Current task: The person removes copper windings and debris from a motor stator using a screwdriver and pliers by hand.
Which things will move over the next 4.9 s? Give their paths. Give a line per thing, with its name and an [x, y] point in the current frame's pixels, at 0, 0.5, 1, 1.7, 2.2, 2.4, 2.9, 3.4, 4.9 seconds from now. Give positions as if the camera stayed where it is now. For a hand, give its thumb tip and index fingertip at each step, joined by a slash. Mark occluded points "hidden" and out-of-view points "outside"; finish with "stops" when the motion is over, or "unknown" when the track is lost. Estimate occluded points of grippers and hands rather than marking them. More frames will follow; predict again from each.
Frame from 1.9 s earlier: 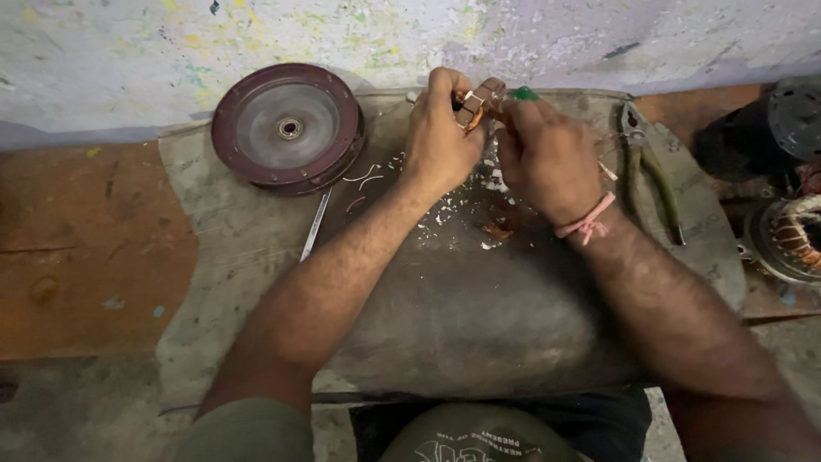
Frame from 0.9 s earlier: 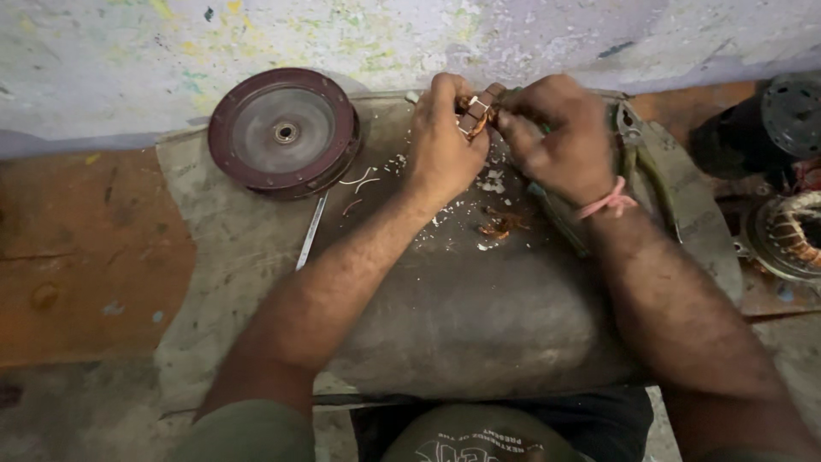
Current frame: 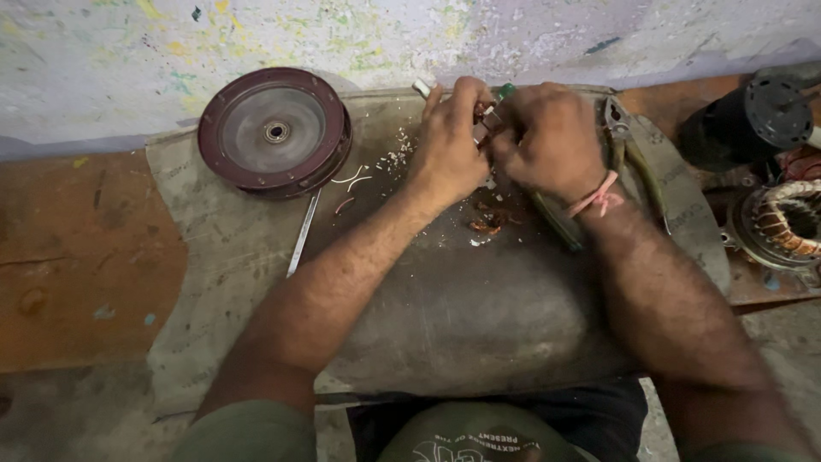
copper-wound motor stator: [482, 126] [478, 123] [458, 111] [457, 115] [456, 120] [457, 122] [466, 123] [478, 146] [456, 128]
green-handled screwdriver: [505, 92] [505, 92] [505, 92] [505, 92] [505, 92] [531, 114] [562, 48] [616, 54] [543, 93]
left hand: [485, 142]/[483, 90] [486, 131]/[476, 93] [460, 109]/[435, 80] [471, 115]/[453, 84] [470, 119]/[454, 80] [463, 125]/[455, 77] [461, 139]/[460, 106] [476, 169]/[488, 147] [461, 136]/[432, 75]
right hand: [508, 132]/[511, 126] [508, 130]/[510, 122] [504, 121]/[510, 121] [519, 141]/[524, 146] [515, 109]/[523, 91] [558, 137]/[566, 129] [578, 80]/[586, 55] [600, 68]/[614, 41] [515, 105]/[530, 100]

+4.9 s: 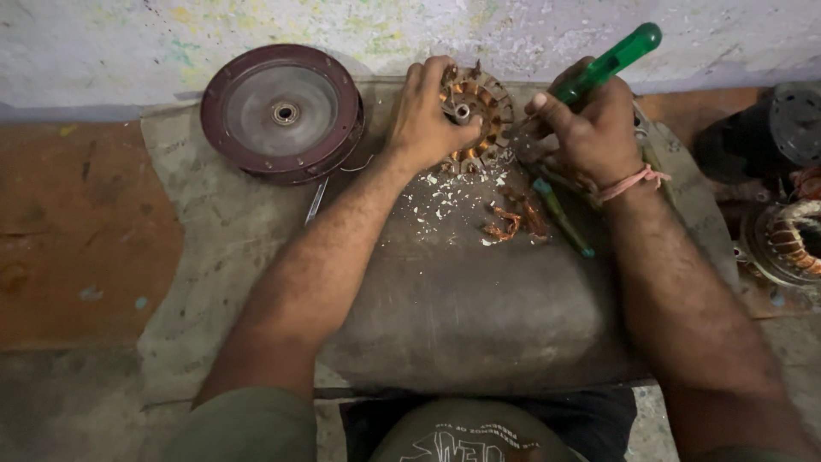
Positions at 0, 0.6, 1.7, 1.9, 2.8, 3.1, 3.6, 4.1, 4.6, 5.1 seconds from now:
green-handled screwdriver: [593, 74] [602, 67] [621, 57] [595, 69] [533, 115] [650, 75] [581, 100] [581, 97] [590, 89] [587, 89]
right hand: [535, 97]/[550, 92] [554, 70]/[563, 82] [570, 64]/[583, 68] [537, 84]/[548, 92] [508, 132]/[523, 122] [578, 72]/[578, 71] [533, 123]/[537, 112] [529, 117]/[534, 112] [533, 111]/[541, 107] [528, 107]/[534, 104]

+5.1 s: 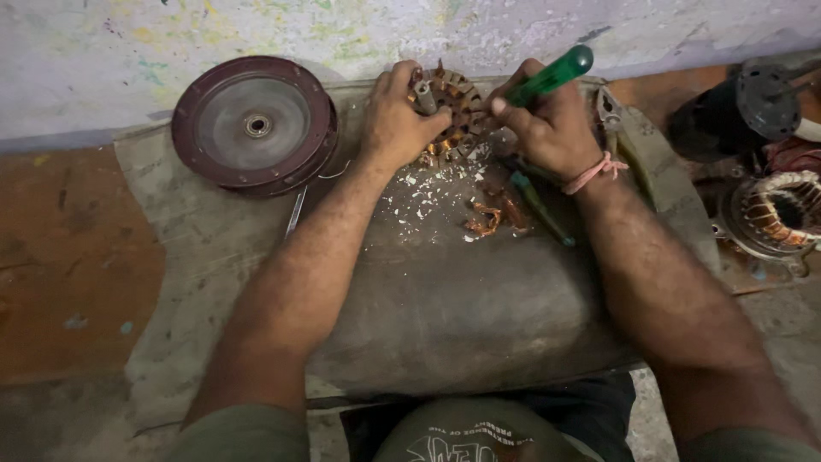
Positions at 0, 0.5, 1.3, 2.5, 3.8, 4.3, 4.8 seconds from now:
green-handled screwdriver: [536, 85] [582, 61] [545, 79] [524, 90] [548, 71] [556, 69] [561, 89]
right hand: [495, 104]/[502, 100] [530, 81]/[534, 88] [503, 99]/[504, 99] [492, 111]/[497, 116] [502, 80]/[505, 81] [509, 78]/[510, 79] [507, 73]/[507, 82]

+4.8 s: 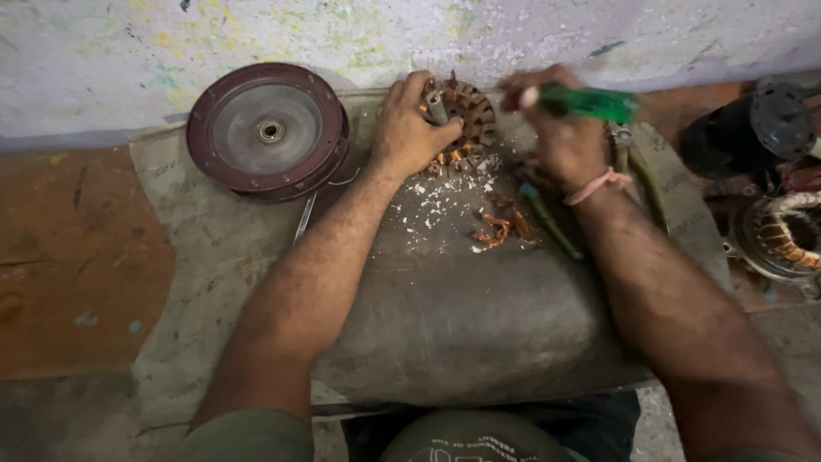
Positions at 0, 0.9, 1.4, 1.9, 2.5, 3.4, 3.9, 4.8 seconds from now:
copper-wound motor stator: [454, 124] [455, 130] [460, 115] [465, 115] [462, 118] [464, 116] [455, 115] [476, 126]
green-handled screwdriver: [571, 100] [596, 75] [588, 100] [543, 107] [586, 68] [588, 71] [562, 75] hidden
left hand: [457, 126]/[426, 71] [461, 131]/[435, 75] [433, 121]/[455, 65] [436, 112]/[466, 67] [463, 121]/[465, 68] [464, 126]/[465, 67] [436, 111]/[440, 54] [438, 85]/[466, 109]
right hand: [517, 83]/[517, 92] [550, 75]/[544, 77] [529, 104]/[535, 99] [506, 96]/[512, 101] [532, 65]/[530, 79] [542, 63]/[538, 78] [576, 94]/[581, 88] [502, 117]/[502, 89]

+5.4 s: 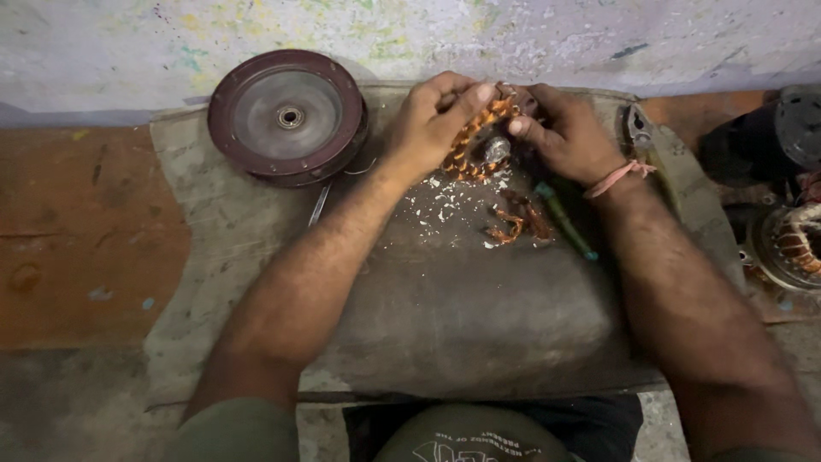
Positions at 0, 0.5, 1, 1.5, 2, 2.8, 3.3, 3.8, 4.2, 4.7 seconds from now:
left hand: [482, 97]/[480, 96] [469, 82]/[479, 102] [468, 79]/[484, 68] [489, 93]/[501, 89] [486, 97]/[479, 100] [498, 107]/[499, 91] [492, 98]/[497, 88] [486, 92]/[493, 84] [491, 94]/[497, 94] [486, 88]/[490, 87]
right hand: [508, 126]/[514, 94] [490, 139]/[500, 91] [492, 144]/[501, 86] [501, 138]/[513, 85] [495, 136]/[506, 89] [499, 133]/[506, 93] [498, 126]/[520, 70] [502, 110]/[507, 94] [506, 122]/[508, 110] [515, 128]/[543, 97]

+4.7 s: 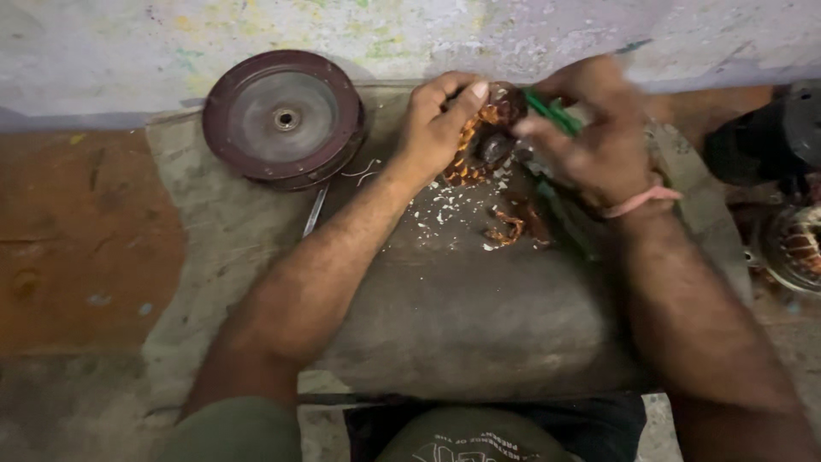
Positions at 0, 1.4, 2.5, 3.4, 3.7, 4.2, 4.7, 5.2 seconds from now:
copper-wound motor stator: [482, 135] [483, 139] [474, 145] [479, 161] [484, 174] [476, 150] stops
green-handled screwdriver: [552, 113] hidden [553, 111] [656, 49] [625, 62] [601, 84] [604, 80] [537, 114]
left hand: [482, 89]/[486, 88] [453, 81]/[478, 78] [470, 109]/[449, 116] [482, 162]/[480, 88] [491, 174]/[466, 103] [482, 146]/[442, 84] [483, 153]/[442, 84] [479, 155]/[452, 88]
right hand: [512, 131]/[540, 100] [525, 110]/[515, 85] [585, 126]/[580, 110] [616, 68]/[614, 55] [579, 80]/[571, 93] [547, 92]/[559, 90] [546, 88]/[559, 88] [509, 123]/[520, 111]

